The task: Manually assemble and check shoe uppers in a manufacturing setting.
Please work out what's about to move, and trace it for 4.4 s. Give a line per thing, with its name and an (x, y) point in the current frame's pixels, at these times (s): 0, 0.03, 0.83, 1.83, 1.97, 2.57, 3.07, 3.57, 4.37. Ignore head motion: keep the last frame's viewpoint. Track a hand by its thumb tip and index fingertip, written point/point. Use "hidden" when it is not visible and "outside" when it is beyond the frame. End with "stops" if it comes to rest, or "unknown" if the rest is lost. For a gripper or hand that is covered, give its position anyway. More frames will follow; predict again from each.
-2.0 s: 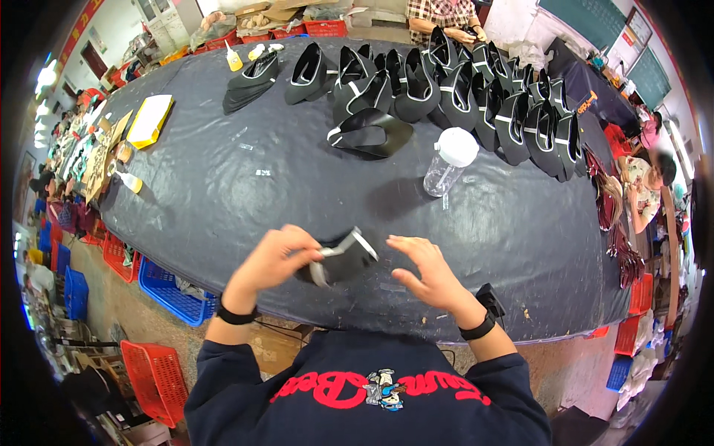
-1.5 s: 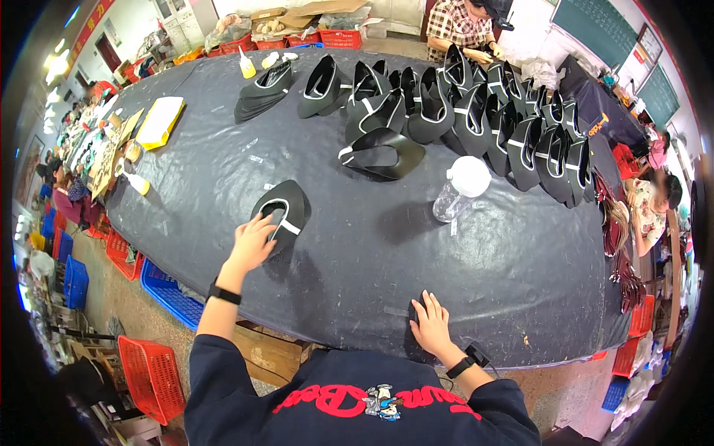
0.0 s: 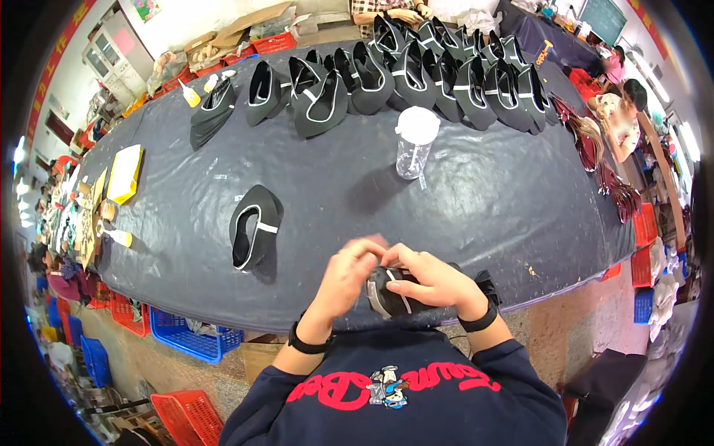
black shoe upper with white trim: (396, 292) (397, 293) (379, 256) (341, 238) (335, 237) (360, 244) (344, 254) (372, 238) (369, 275)
left hand: (364, 256)/(372, 248) (378, 264)/(383, 257) (386, 290)/(390, 279) (346, 236)/(366, 243) (343, 234)/(362, 247) (349, 234)/(370, 249) (365, 242)/(363, 256) (355, 245)/(367, 259) (387, 271)/(385, 250)
right hand: (391, 276)/(389, 270) (391, 276)/(389, 268) (416, 283)/(411, 271) (388, 286)/(386, 289) (393, 279)/(390, 283) (395, 267)/(393, 269) (399, 262)/(396, 264) (400, 251)/(402, 244) (411, 271)/(406, 259)

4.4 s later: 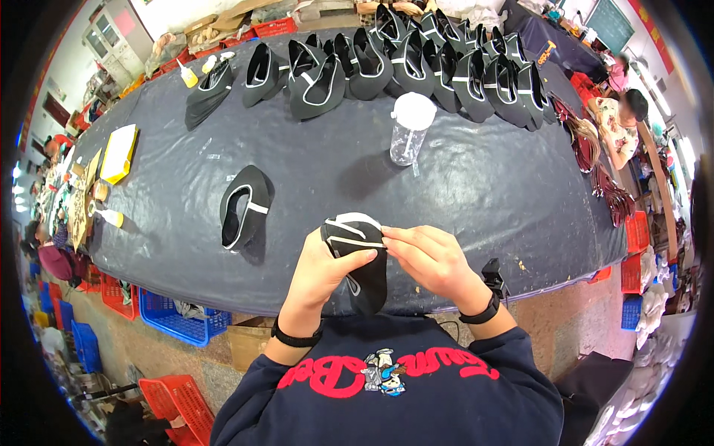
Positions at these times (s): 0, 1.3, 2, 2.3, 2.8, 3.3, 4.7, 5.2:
black shoe upper with white trim: (357, 256) (362, 276) (347, 264) (353, 271) (353, 273) (365, 274) stops
left hand: (376, 253)/(374, 232) (378, 248)/(379, 260) (314, 240)/(338, 247) (324, 238)/(333, 238) (340, 243)/(334, 233) (343, 244)/(344, 243) stops
right hand: (400, 255)/(395, 242) (387, 219)/(390, 213) (360, 263)/(366, 242) (369, 255)/(373, 243) (377, 246)/(374, 243) (376, 216)/(375, 206) (375, 239)/(363, 228) (379, 234)/(370, 230)

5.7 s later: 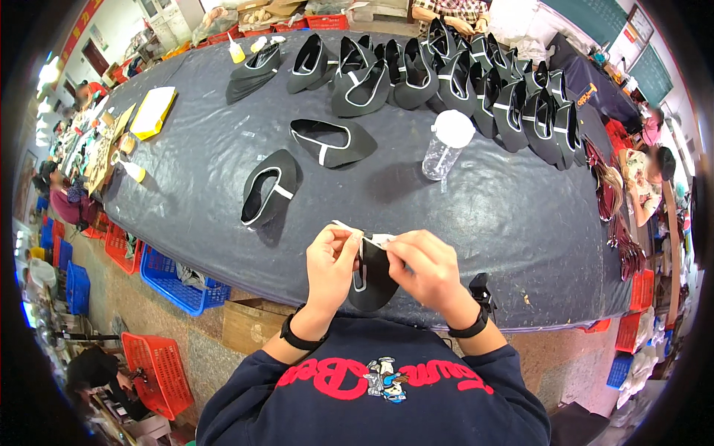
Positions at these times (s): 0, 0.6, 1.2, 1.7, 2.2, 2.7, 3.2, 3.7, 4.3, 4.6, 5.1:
black shoe upper with white trim: (371, 273) (373, 276) (372, 281) (373, 277) (380, 280) (391, 281) (398, 278) (397, 255) (401, 245) (402, 247) (400, 261)
left hand: (357, 233)/(356, 237) (365, 229)/(364, 235) (371, 230)/(366, 231) (380, 236)/(370, 225) (380, 242)/(375, 232) (395, 255)/(388, 238) (398, 262)/(386, 253) (391, 291)/(386, 282) (389, 294)/(386, 288) (387, 295)/(384, 291) (383, 296)/(376, 286)
right hand: (394, 253)/(391, 246) (385, 273)/(380, 261) (389, 274)/(384, 264) (396, 271)/(388, 261) (407, 279)/(393, 269) (403, 267)/(400, 234) (403, 248)/(404, 245) (407, 264)/(410, 263) (418, 267)/(420, 264) (415, 267)/(419, 266) (410, 269)/(409, 257)

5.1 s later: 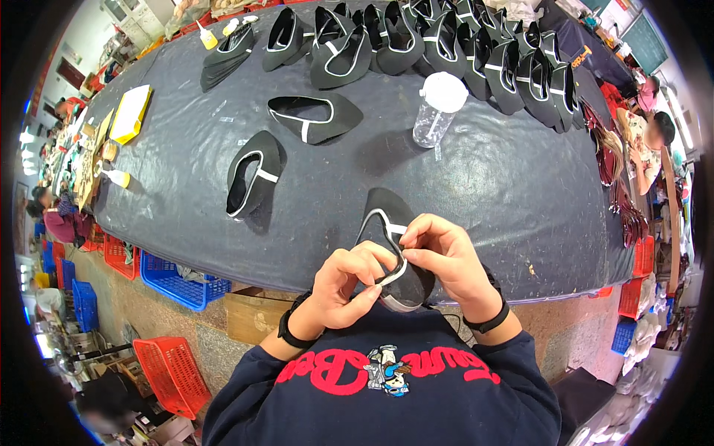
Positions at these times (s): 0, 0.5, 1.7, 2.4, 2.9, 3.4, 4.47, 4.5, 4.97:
black shoe upper with white trim: (395, 248) (393, 288) (398, 291) (398, 288) (331, 235) (255, 193) (248, 176) stops
black shoe upper with white trim: (316, 118) (316, 118) (316, 118) (316, 118) (316, 118) (316, 118) (312, 121) (311, 123) (305, 158)
left hand: (379, 288)/(369, 279) (370, 276)/(368, 241) (369, 295)/(373, 289) (388, 294)/(388, 293) (306, 273)/(300, 262) (249, 240)/(247, 231) (302, 133)/(301, 126) (304, 132)/(302, 128) (288, 145)/(297, 129)
right hand: (407, 254)/(404, 241) (394, 270)/(407, 284) (425, 291)/(424, 289) (415, 295)/(421, 293) (368, 242)/(359, 228) (358, 264)/(350, 251) (354, 319)/(352, 314) (354, 318)/(352, 314) (375, 245)/(378, 237)

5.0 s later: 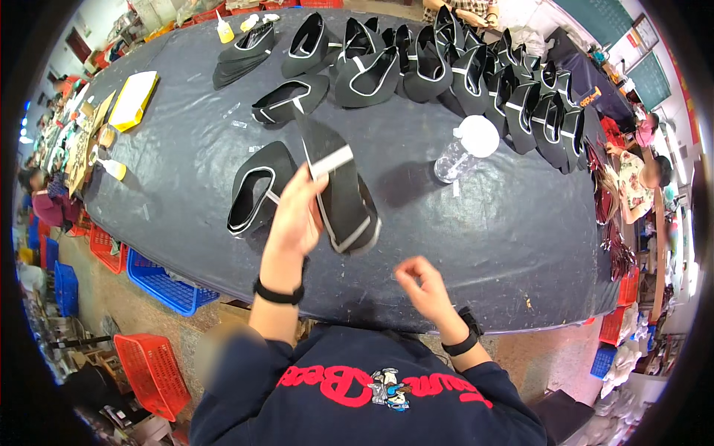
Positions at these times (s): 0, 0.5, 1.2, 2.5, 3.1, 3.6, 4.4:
black shoe upper with white trim: (338, 190) (391, 279) (416, 266) (369, 258) (390, 258) (397, 240) (400, 289)
left hand: (322, 174)/(332, 156) (380, 252)/(406, 250) (420, 315)/(423, 294) (386, 240)/(389, 270) (398, 274)/(395, 271) (388, 250)/(391, 254) (396, 270)/(392, 235)
right hand: (397, 280)/(399, 272) (422, 282)/(418, 260) (456, 310)/(451, 293) (425, 292)/(422, 291) (433, 292)/(426, 294) (431, 285)/(426, 284) (436, 276)/(437, 256)

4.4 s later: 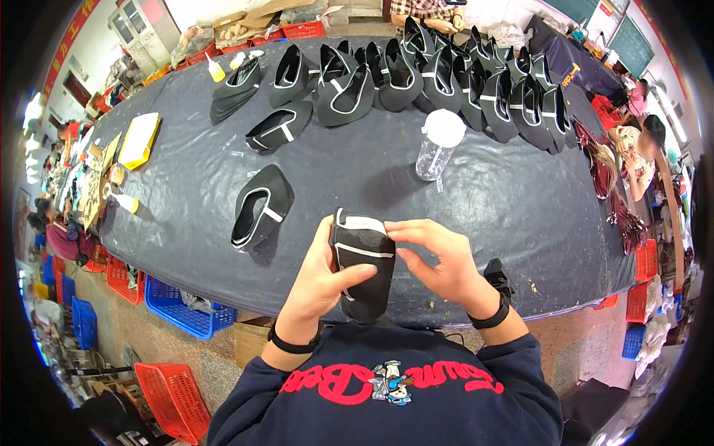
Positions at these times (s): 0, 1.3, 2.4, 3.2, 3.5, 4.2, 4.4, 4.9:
black shoe upper with white trim: (363, 262) (378, 270) (388, 269) (377, 264) (379, 265) (385, 272) (392, 268) (383, 242)
left hand: (360, 248)/(358, 220) (377, 261)/(384, 258) (365, 241)/(370, 234) (367, 221)/(370, 221) (368, 219)/(371, 219) (384, 233)/(385, 231) (389, 244)/(388, 239) (380, 273)/(369, 261)
right hand: (403, 253)/(397, 232) (394, 228)/(398, 220) (396, 228)/(385, 213) (386, 254)/(385, 248) (384, 258)/(383, 245) (393, 234)/(392, 219) (394, 230)/(391, 228) (388, 247)/(389, 244)

